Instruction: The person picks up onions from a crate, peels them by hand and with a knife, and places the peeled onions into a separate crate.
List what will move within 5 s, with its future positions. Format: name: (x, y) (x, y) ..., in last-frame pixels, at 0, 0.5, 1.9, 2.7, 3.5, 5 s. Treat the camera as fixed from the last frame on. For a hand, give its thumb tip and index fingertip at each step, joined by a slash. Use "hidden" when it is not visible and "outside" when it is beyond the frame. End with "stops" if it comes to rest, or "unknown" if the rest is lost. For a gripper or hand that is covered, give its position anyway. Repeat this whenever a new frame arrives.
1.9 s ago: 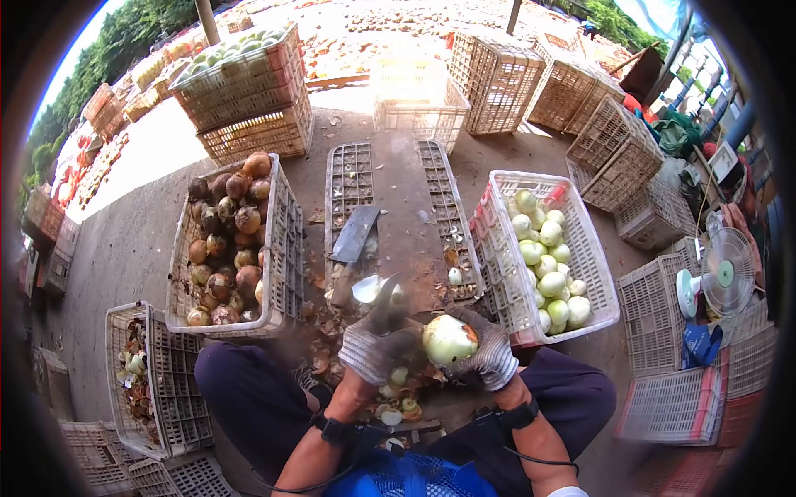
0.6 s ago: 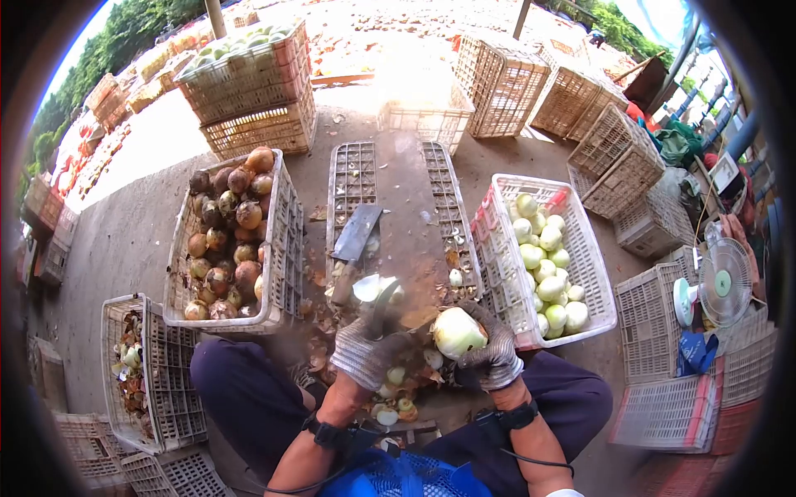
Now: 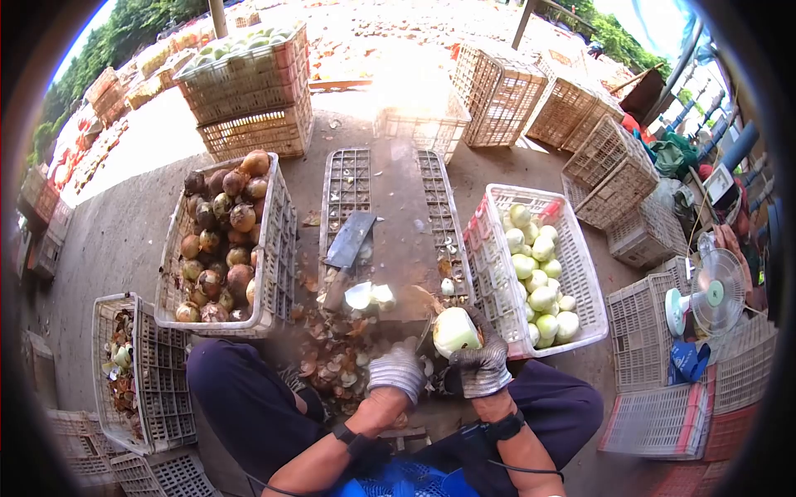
pale peeled onion: (455, 333) (457, 333) (443, 345) (445, 341) (447, 340) (461, 341)
small curved knife: (420, 339) (430, 343) (396, 303) (400, 305) (396, 308) (433, 345)
left hand: (418, 363)/(417, 347) (433, 364)/(428, 347) (421, 349)/(419, 330) (421, 341)/(419, 328) (419, 347)/(416, 330) (424, 377)/(422, 349)
right hand: (451, 352)/(462, 312) (458, 349)/(462, 312) (457, 360)/(440, 324) (468, 348)/(441, 324) (466, 350)/(441, 326) (475, 360)/(459, 320)

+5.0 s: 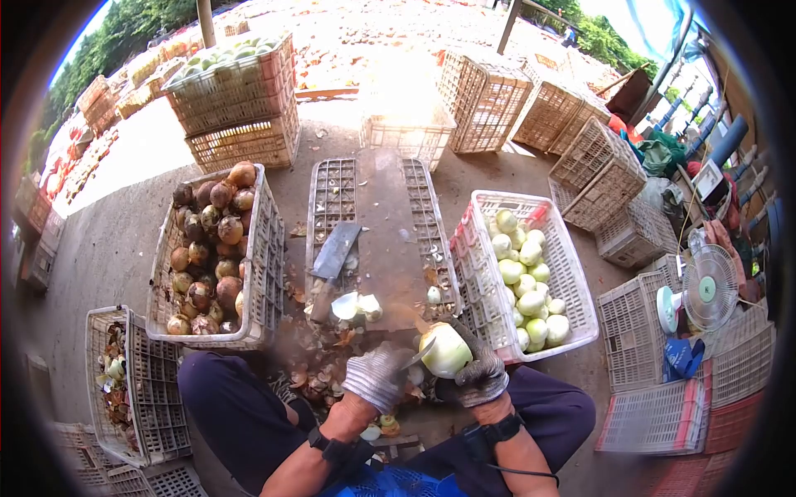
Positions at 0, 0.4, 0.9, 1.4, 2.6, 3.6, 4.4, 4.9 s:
pale peeled onion: (445, 350) (444, 357) (440, 364) (440, 365) (427, 370) (416, 370) stops
small curved knife: (419, 354) (405, 350) (401, 354) (401, 360) (370, 324) (360, 318) (356, 314) (389, 335)
left hand: (412, 386)/(408, 358) (398, 370)/(403, 359) (407, 387)/(398, 360) (390, 375)/(396, 366) (398, 362)/(397, 343) (391, 351)/(392, 344) (386, 346)/(383, 334) (401, 364)/(396, 346)
right hand: (459, 368)/(443, 329) (448, 399)/(444, 321) (438, 399)/(443, 329) (436, 400)/(443, 330) (433, 408)/(421, 337) (434, 398)/(409, 342) (438, 379)/(411, 345) (415, 394)/(414, 346)

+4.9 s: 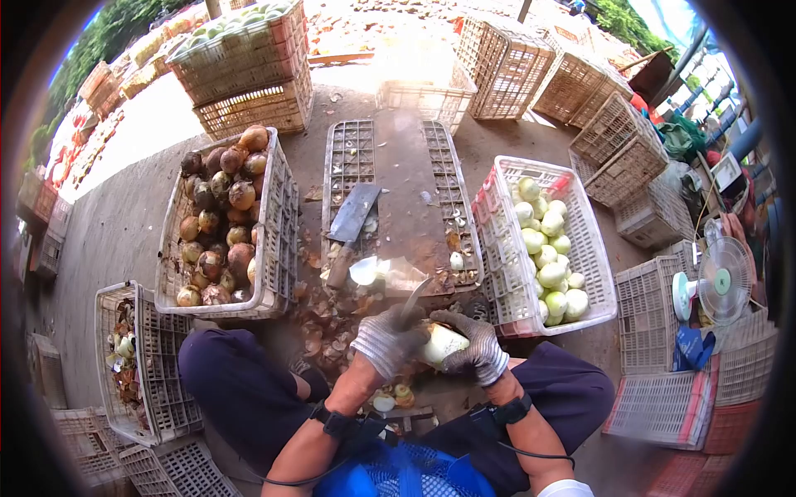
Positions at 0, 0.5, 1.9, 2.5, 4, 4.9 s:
pale peeled onion: (444, 345) (465, 329) (466, 316) (466, 318) (451, 332) (461, 327)
small curved knife: (412, 302) (377, 296) (431, 330) (434, 323) (406, 301) (377, 286)
left hand: (424, 334)/(419, 314) (390, 329)/(390, 318) (431, 345)/(432, 333) (426, 338)/(422, 321) (425, 344)/(432, 328) (409, 305)/(411, 304)
right hand: (438, 366)/(437, 315) (478, 344)/(462, 299) (478, 316)/(464, 303) (481, 316)/(464, 302) (440, 368)/(450, 294) (470, 348)/(453, 293)

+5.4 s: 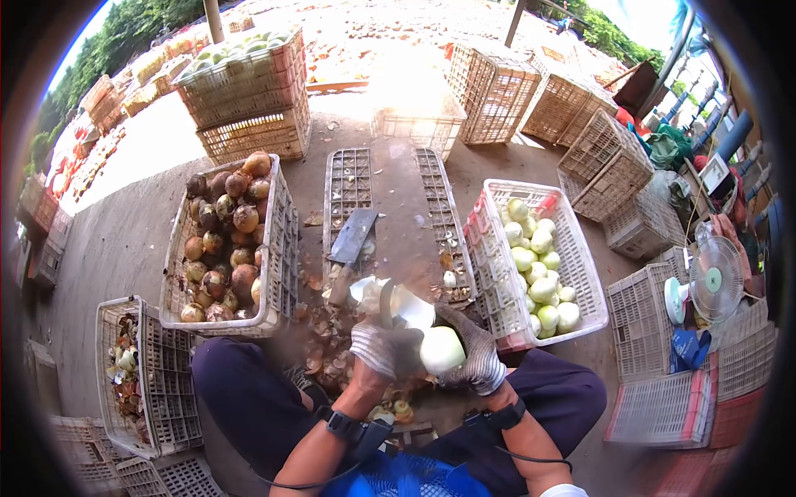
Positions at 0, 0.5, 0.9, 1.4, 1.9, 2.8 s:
pale peeled onion: (442, 350) (437, 356) (439, 360) (469, 330) (451, 331) (616, 251)
small curved knife: (386, 304) (401, 312) (399, 311) (385, 314) (411, 323) (420, 340)
left hand: (413, 353)/(411, 353) (423, 350)/(418, 334) (421, 341)/(415, 317) (410, 348)/(406, 336) (441, 355)/(433, 331) (429, 361)/(420, 343)
right hand: (430, 380)/(443, 308) (426, 388)/(434, 311) (432, 386)/(430, 318) (490, 332)/(466, 309) (464, 330)/(449, 316) (619, 239)/(619, 243)

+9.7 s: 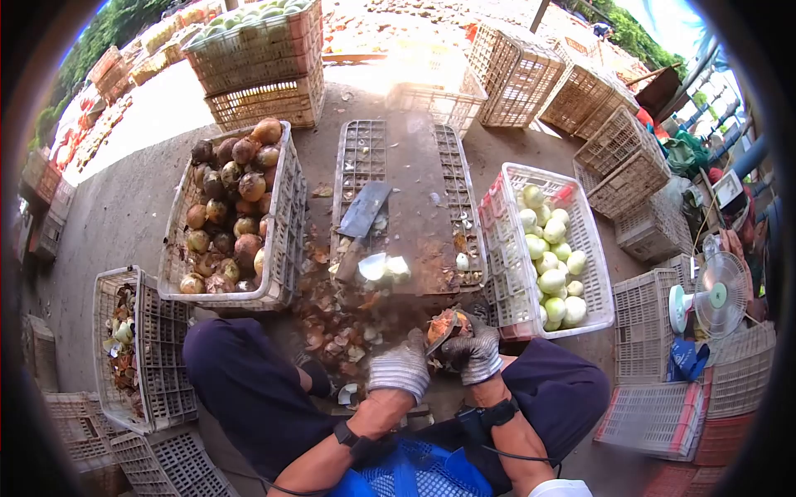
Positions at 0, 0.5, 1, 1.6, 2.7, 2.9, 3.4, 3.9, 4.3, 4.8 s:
small curved knife: (434, 344) (423, 341) (394, 305) (402, 307) (401, 308) (404, 308) (379, 311) (412, 322) (427, 348) (428, 340)
reddish-brown onion: (449, 332) (447, 333) (448, 341) (440, 338) (429, 333) (431, 334) (432, 337) (446, 325) (449, 323) (450, 319)
left hand: (421, 351)/(413, 339) (417, 346)/(407, 334) (423, 349)/(417, 337) (407, 343)/(401, 331) (415, 353)/(405, 338) (412, 348)/(404, 342) (397, 330)/(401, 327) (418, 354)/(410, 350) (418, 363)/(410, 362) (419, 359)/(412, 356)
right hand: (438, 346)/(446, 315) (445, 341)/(447, 315) (448, 365)/(448, 314) (443, 355)/(435, 314) (420, 340)/(427, 313) (416, 345)/(432, 313) (425, 363)/(438, 306) (428, 349)/(451, 302) (428, 345)/(461, 301) (436, 329)/(461, 300)

